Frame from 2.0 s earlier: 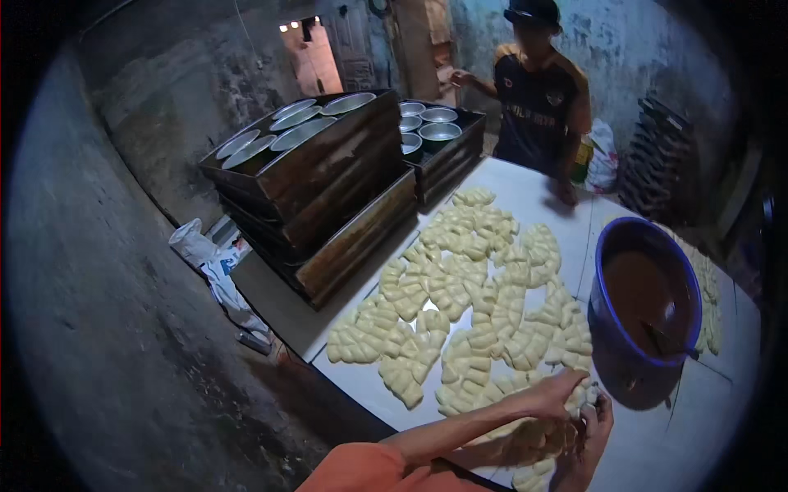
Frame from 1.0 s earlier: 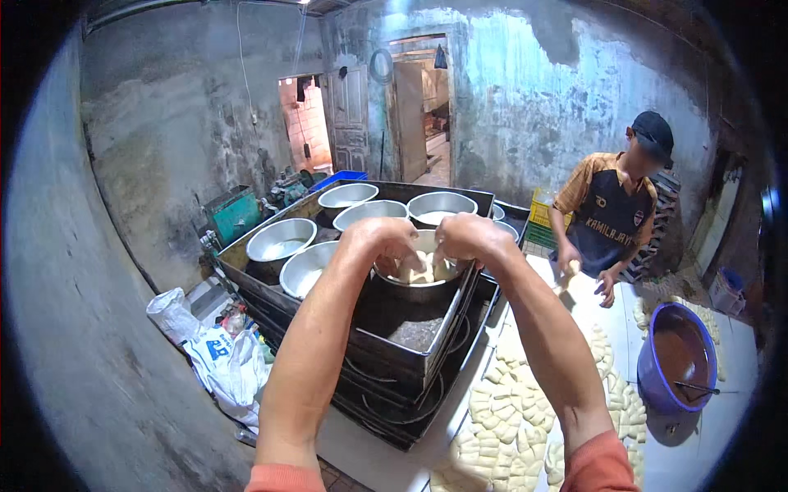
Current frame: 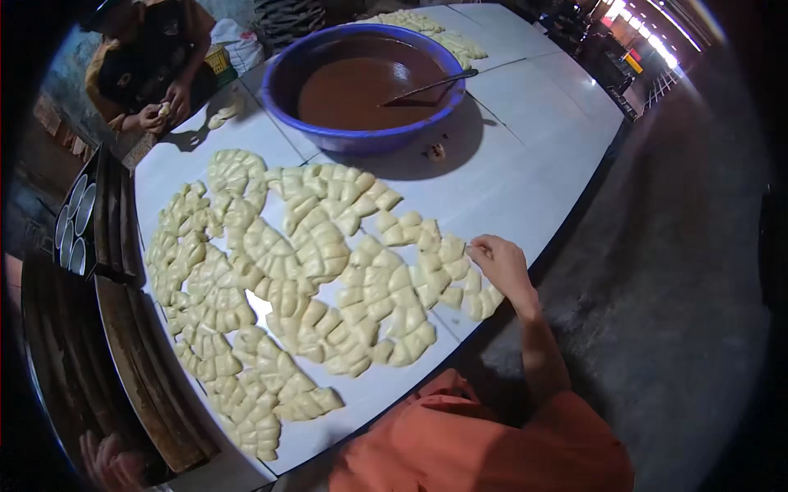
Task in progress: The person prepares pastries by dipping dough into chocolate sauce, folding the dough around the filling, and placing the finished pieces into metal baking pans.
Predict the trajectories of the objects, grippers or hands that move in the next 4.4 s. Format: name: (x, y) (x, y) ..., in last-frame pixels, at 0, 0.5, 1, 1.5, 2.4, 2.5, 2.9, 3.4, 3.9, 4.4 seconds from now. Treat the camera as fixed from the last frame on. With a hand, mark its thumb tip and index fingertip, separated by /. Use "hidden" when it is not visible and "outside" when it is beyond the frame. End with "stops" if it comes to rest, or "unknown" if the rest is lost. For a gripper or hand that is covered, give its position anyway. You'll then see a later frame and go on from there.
small pale dough piece: (454, 266) (448, 247) (490, 199) (441, 206) (396, 145) (390, 138) (370, 113) (403, 184) (405, 214) (427, 213)
right hand: (462, 248)/(467, 238) (451, 247)/(448, 240) (499, 193)/(485, 189) (442, 205)/(439, 198) (361, 117)/(362, 116) (360, 133)/(361, 133) (352, 100)/(355, 111) (406, 195)/(403, 170) (412, 209)/(402, 201) (426, 198)/(431, 195)

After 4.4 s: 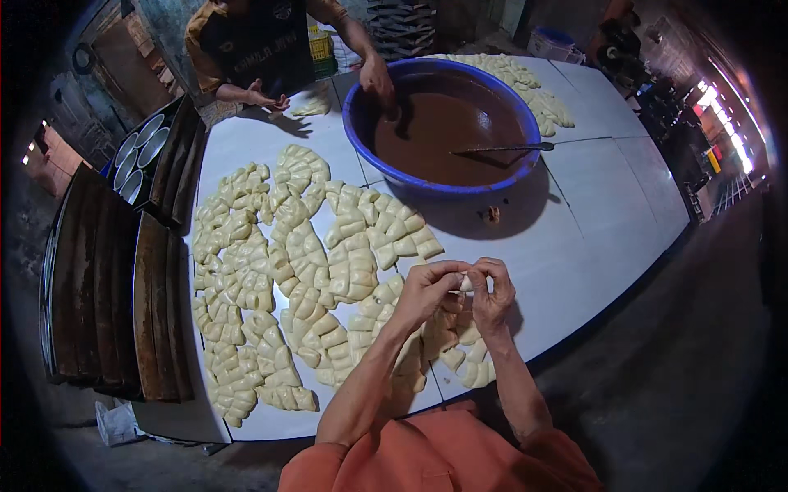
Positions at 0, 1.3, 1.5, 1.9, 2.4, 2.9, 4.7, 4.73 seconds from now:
small pale dough piece: (468, 283) (494, 302) stops
small pale dough piece: hidden (497, 368) (520, 350) (512, 300) (484, 270) (452, 225) (457, 237) (458, 238)
left hand: (459, 276)/(468, 269) (484, 379)/(489, 350) (486, 370)/(489, 353) (505, 344)/(493, 303) (467, 276)/(465, 266) (480, 234)/(466, 202) (457, 239)/(455, 231) (458, 237)/(457, 233)
right hand: (471, 270)/(478, 268) (493, 375)/(499, 367) (510, 358)/(511, 349) (523, 306)/(517, 285) (481, 277)/(486, 262) (475, 213)/(467, 207) (460, 246)/(459, 242) (461, 246)/(458, 242)

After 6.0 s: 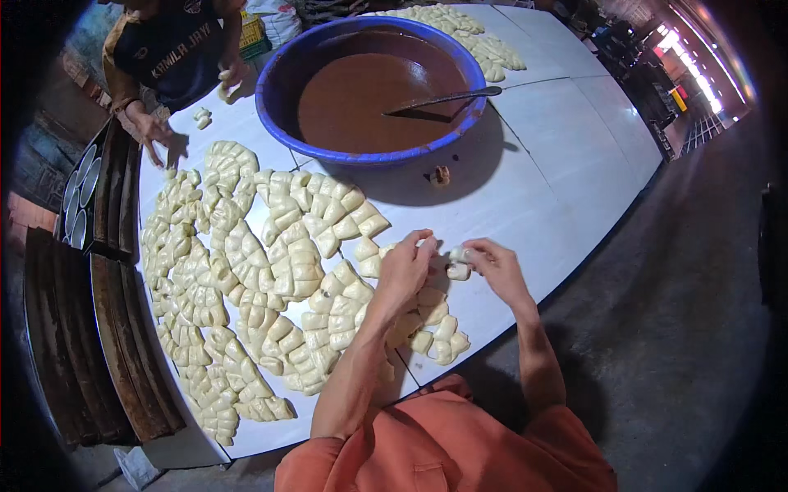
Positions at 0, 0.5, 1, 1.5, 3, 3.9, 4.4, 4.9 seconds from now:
small pale dough piece: hidden (444, 349) (462, 346) (499, 305) (375, 147) (407, 188) (394, 199) (405, 205)
left hand: (437, 244)/(435, 242) (427, 310)/(428, 298) (447, 359)/(456, 330) (450, 355)/(459, 317) (375, 256)/(376, 247) (385, 195)/(398, 189) (390, 208)/(387, 196) (401, 208)/(403, 203)
right hand: (469, 256)/(464, 248) (460, 334)/(472, 322) (464, 347)/(463, 332) (510, 311)/(498, 294) (379, 150)/(379, 148) (419, 158)/(415, 161) (404, 216)/(402, 203) (411, 228)/(406, 209)

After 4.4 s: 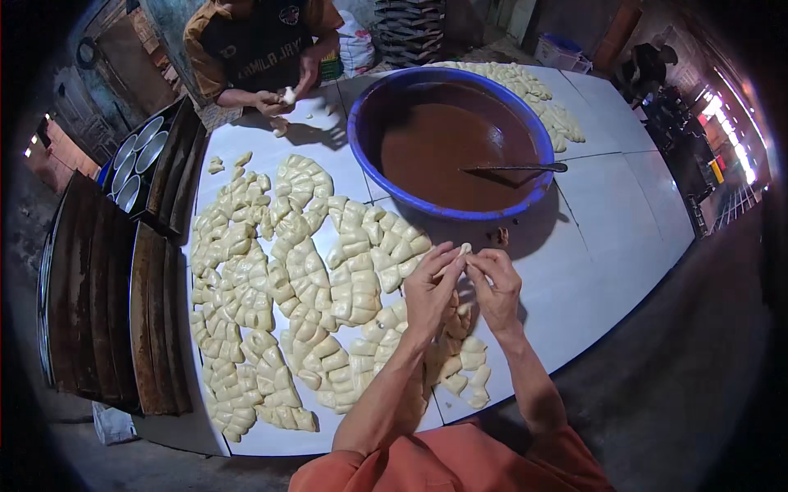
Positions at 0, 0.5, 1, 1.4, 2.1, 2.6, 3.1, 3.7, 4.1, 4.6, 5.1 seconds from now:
small pale dough piece: (464, 252) (474, 260) (474, 284) (492, 314) stops
small pale dough piece: hidden hidden hidden hidden hidden (474, 355) (492, 362) (533, 348) (480, 319) (465, 275) (466, 249)
left hand: (459, 260)/(458, 248) (472, 263)/(471, 257) (480, 281)/(482, 279) (473, 294)/(474, 297) (488, 317)/(483, 310) (460, 361)/(466, 338) (473, 376)/(487, 352) (479, 378)/(484, 357) (472, 332)/(468, 317) (497, 283)/(458, 236) (433, 290)/(429, 275)
right hand: (468, 269)/(469, 257) (475, 281)/(474, 264) (481, 276)/(490, 265) (500, 311)/(496, 305) (504, 333)/(506, 313) (471, 364)/(481, 356) (496, 362)/(498, 349) (540, 346)/(534, 338) (482, 324)/(485, 311) (482, 254)/(479, 251) (442, 205)/(444, 203)

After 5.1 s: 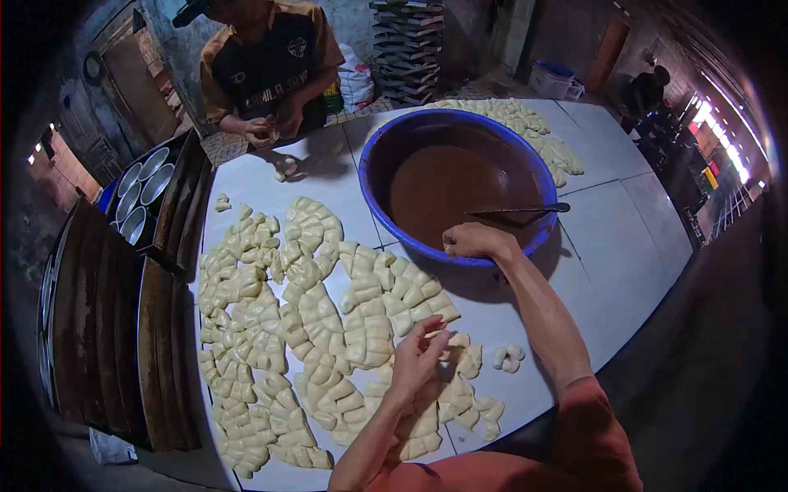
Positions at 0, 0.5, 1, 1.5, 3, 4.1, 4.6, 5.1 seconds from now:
small pale dough piece: (481, 295) (481, 273) (467, 311) (463, 329) (523, 360) stops
small pale dough piece: hidden hidden hidden hidden hidden (566, 385) (502, 368) (478, 313)
left hand: (447, 333)/(442, 318) (466, 292)/(478, 284) (445, 311)/(449, 307) (457, 308)/(460, 306) (496, 350)/(493, 342) (488, 426)/(495, 409) (492, 377)/(487, 363) (505, 328)/(475, 289)
right hand: (453, 250)/(455, 247) (484, 242)/(480, 247) (468, 328)/(471, 299) (465, 324)/(458, 315) (522, 364)/(527, 343) (558, 382)/(559, 373) (499, 367)/(501, 361) (499, 290)/(493, 282)

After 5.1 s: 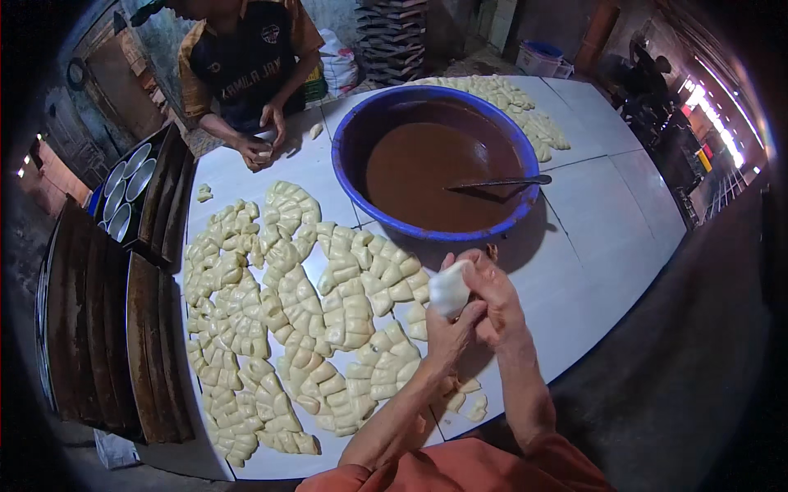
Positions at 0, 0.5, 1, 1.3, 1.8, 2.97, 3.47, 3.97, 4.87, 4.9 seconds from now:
small pale dough piece: (449, 289) (432, 218) (453, 249) (446, 284) (451, 313) (480, 351) stops
small pale dough piece: (477, 407) (477, 407) (477, 407) (477, 407) (477, 407) (477, 407) (475, 412) (497, 378) (439, 293) (442, 275)
left hand: (481, 304)/(450, 264) (431, 307)/(433, 296) (440, 264)/(452, 254) (421, 284)/(429, 283) (445, 289)/(447, 287) (471, 353)/(464, 342) (470, 364)/(471, 348) (477, 399)/(480, 376) (465, 304)/(445, 275) (463, 302)/(445, 275)
right hand: (470, 264)/(465, 256) (434, 221)/(435, 219) (459, 220)/(456, 225) (457, 287)/(458, 270) (450, 307)/(447, 298) (484, 356)/(487, 356) (465, 420)/(477, 399) (500, 380)/(498, 364) (459, 270)/(454, 271) (459, 251)/(455, 254)

